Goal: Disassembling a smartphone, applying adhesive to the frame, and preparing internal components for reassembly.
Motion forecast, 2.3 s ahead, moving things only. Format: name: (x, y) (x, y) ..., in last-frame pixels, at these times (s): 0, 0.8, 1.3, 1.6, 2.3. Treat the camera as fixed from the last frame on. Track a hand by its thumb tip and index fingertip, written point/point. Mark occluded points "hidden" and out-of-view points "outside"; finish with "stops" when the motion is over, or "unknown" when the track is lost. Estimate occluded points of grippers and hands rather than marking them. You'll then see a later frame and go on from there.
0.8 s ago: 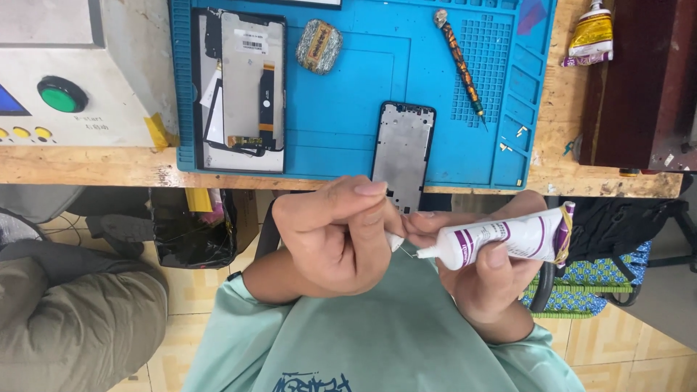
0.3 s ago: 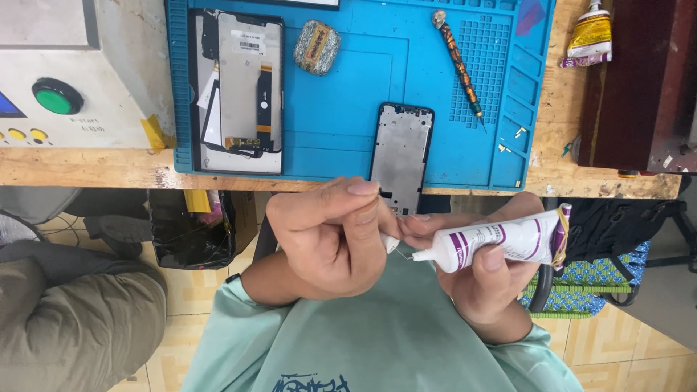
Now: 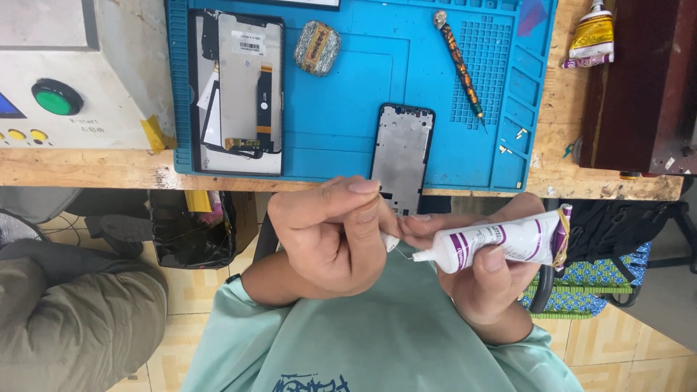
white and purple adhesive tube: (499, 242) (497, 241) (492, 268) (494, 263) (462, 211)
small white tube cap: (390, 242) (388, 240) (384, 218) (383, 213) (399, 181)
left hand: (366, 204)/(373, 186) (364, 199)/(371, 182) (362, 192)/(368, 173) (366, 183)/(375, 169) (381, 145)/(387, 127)
right hand: (488, 253)/(486, 231) (487, 251)/(486, 230) (460, 255)/(454, 240) (457, 246)/(440, 256) (438, 207)/(455, 193)

